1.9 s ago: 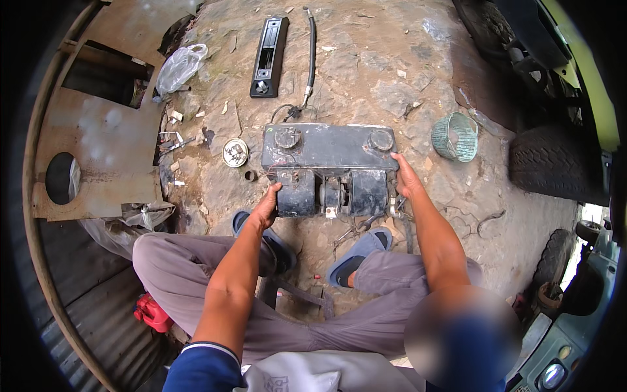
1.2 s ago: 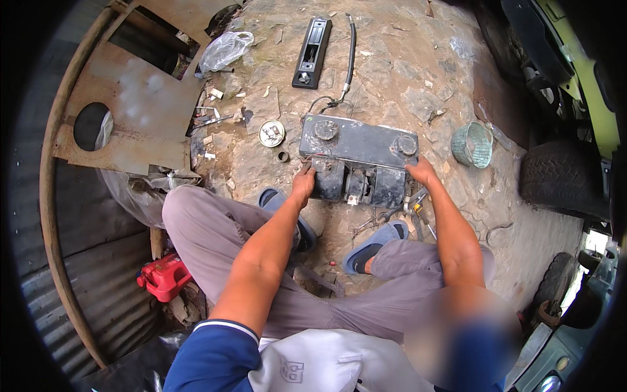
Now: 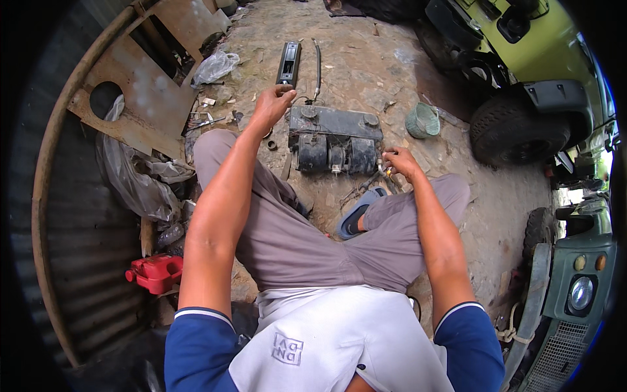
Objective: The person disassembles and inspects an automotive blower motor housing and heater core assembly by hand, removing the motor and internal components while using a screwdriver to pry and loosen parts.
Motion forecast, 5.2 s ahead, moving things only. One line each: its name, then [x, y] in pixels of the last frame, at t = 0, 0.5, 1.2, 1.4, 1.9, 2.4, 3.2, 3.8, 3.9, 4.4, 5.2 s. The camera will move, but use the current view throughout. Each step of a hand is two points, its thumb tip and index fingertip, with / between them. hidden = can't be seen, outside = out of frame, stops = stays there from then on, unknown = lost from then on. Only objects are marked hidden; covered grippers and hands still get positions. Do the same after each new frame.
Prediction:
left hand: [294, 93]/[291, 92] [295, 87]/[289, 85] [300, 86]/[292, 82] [298, 84]/[290, 81] [289, 81]/[282, 77] [289, 80]/[283, 75] [279, 74]/[270, 73] [276, 71]/[268, 71] [278, 72]/[270, 72] [282, 76]/[273, 75] [285, 73]/[275, 72]
right hand: [383, 155]/[384, 151] [359, 159]/[361, 157] [296, 156]/[307, 145] [285, 152]/[298, 141] [297, 158]/[296, 159] [308, 159]/[306, 161] [293, 152]/[298, 152] [324, 110]/[332, 113] [326, 107]/[337, 107] [322, 120]/[334, 113] [328, 132]/[334, 127]

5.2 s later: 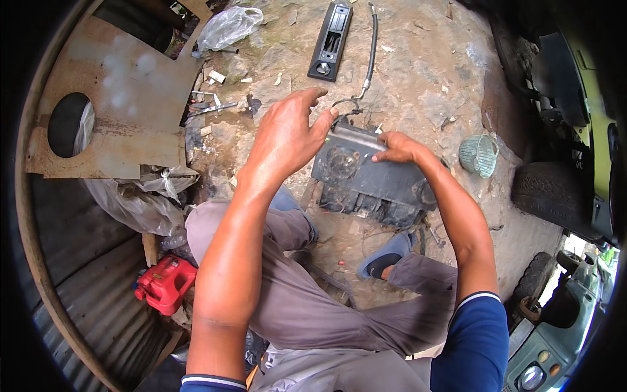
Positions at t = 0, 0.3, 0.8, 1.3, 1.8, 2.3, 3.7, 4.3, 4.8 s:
black heater core and blower housing assembly: [374, 176] [375, 186] [401, 173] [373, 184] [364, 184] [351, 186] stops
left hand: [334, 110]/[316, 93] [339, 110]/[321, 92] [338, 121]/[326, 103] [330, 147]/[311, 123] [324, 155]/[309, 149] [319, 158]/[305, 154] [317, 162]/[311, 166] [324, 159]/[318, 162] [320, 154]/[320, 164]
right hand: [373, 161]/[381, 149] [371, 184]/[382, 177] [384, 165]/[393, 164] [346, 180]/[345, 177] [333, 189]/[335, 185] [364, 141]/[362, 128] [383, 162]/[386, 149] [405, 191]/[408, 188] [408, 182]/[411, 177]

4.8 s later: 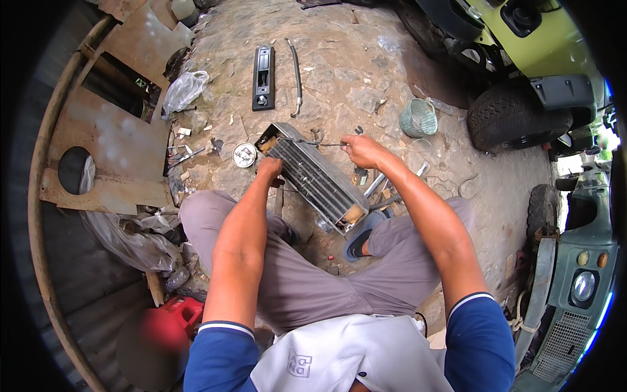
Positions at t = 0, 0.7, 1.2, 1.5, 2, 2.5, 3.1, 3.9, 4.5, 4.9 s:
small metal switch with thin wire: hidden hidden hidden hidden [360, 194] [363, 185] [351, 184] [352, 177] stops
left hand: [277, 164]/[279, 173] [289, 155]/[281, 168] [296, 154]/[278, 154] [320, 144]/[313, 151] [331, 155]/[336, 159] [328, 150]/[330, 153] [346, 150]/[356, 155] [352, 150]/[360, 152] [355, 157]/[358, 154] [353, 157]/[356, 154]
right hand: [342, 149]/[346, 147] [346, 182]/[346, 171] [343, 176]/[347, 167] [342, 177]/[347, 166] [346, 181]/[346, 166] [344, 166]/[346, 158] [375, 139]/[378, 136] [378, 140]/[370, 141] [382, 139]/[378, 134] [385, 144]/[386, 134]

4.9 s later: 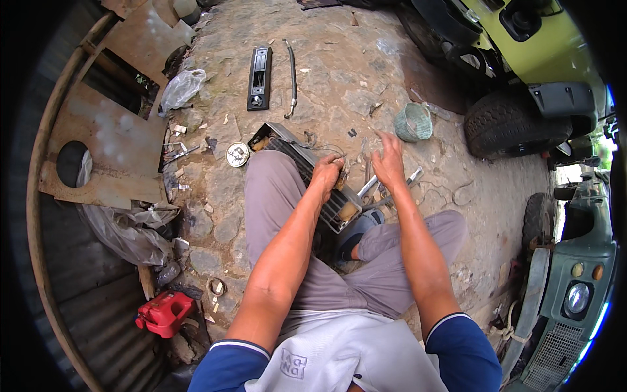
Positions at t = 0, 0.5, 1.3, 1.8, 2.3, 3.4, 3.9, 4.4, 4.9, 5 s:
small metal switch with thin wire: [341, 179] [342, 181] [340, 179] hidden hidden [351, 174] [356, 172] [358, 172] [360, 164] [358, 162]
left hand: [345, 159]/[348, 157] [343, 162]/[346, 161] [354, 155]/[345, 167] [351, 149]/[344, 155] [349, 145]/[347, 158] [336, 156]/[344, 155] [323, 166]/[299, 161] [325, 178]/[299, 182] [324, 162]/[311, 162] [329, 158]/[317, 157]
right hand: [378, 148]/[380, 138] [365, 154]/[371, 151] [448, 137]/[445, 134] [432, 161]/[436, 162] [413, 158]/[409, 158] [351, 172]/[355, 166] [358, 169]/[359, 163] [359, 166]/[359, 161] [351, 166]/[359, 156] [350, 165]/[361, 152]

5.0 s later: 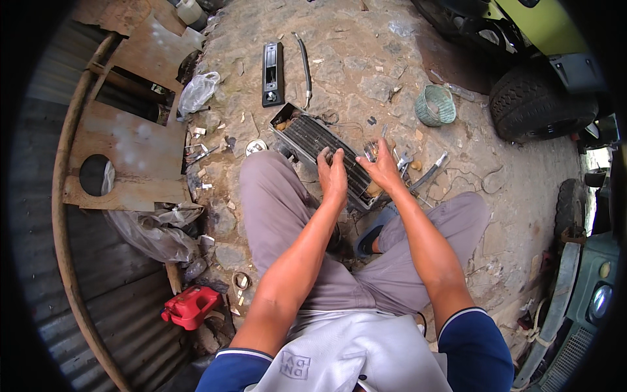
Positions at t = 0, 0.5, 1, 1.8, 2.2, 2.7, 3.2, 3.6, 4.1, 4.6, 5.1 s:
black heater core and blower housing assembly: [324, 159] [323, 157] [328, 155] [328, 157] [325, 161] [329, 165] [336, 167] stops
small metal switch with thin wire: [371, 151] [369, 150] [374, 153] [373, 160] [370, 160] [377, 152] [383, 148] [381, 133] [349, 121] [358, 125] hidden
left hand: [338, 150]/[328, 149] [331, 152]/[331, 148] [294, 158]/[289, 155] [279, 125]/[275, 130] [274, 133]/[271, 128] [274, 141]/[269, 140] [280, 144]/[274, 147] [281, 140]/[274, 142] stops
right hand: [362, 155]/[373, 140] [360, 150]/[373, 141] [363, 153]/[379, 145] [364, 163]/[374, 148] [363, 167]/[370, 151] [371, 161]/[374, 144] [373, 158]/[380, 140] [373, 128]/[377, 129] [340, 118]/[346, 114] [351, 131]/[359, 124] [397, 169]/[399, 179]

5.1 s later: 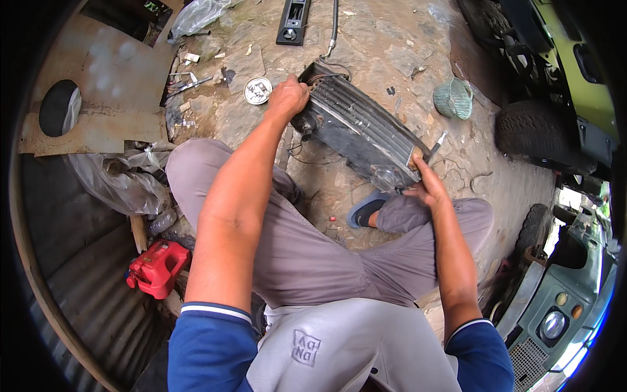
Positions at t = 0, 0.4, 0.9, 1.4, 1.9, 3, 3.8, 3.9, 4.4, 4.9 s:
black heater core and blower housing assembly: [359, 127] [359, 127] [357, 126] [355, 119] stops
left hand: [304, 85]/[293, 85] [307, 76]/[288, 86] [300, 76]/[288, 86] [285, 86]/[276, 100] [291, 80]/[277, 97] [285, 79]/[275, 93] [290, 78]/[278, 93] [290, 78]/[279, 93] [292, 78]/[279, 92] [293, 78]/[278, 98]
right hand: [418, 153]/[411, 160] [417, 154]/[418, 156] [419, 156]/[418, 155] [430, 127]/[427, 129] [423, 107]/[419, 116] [413, 125]/[415, 129] [405, 125]/[426, 121] [398, 127]/[426, 119] [390, 133]/[413, 134] [388, 137]/[412, 138]

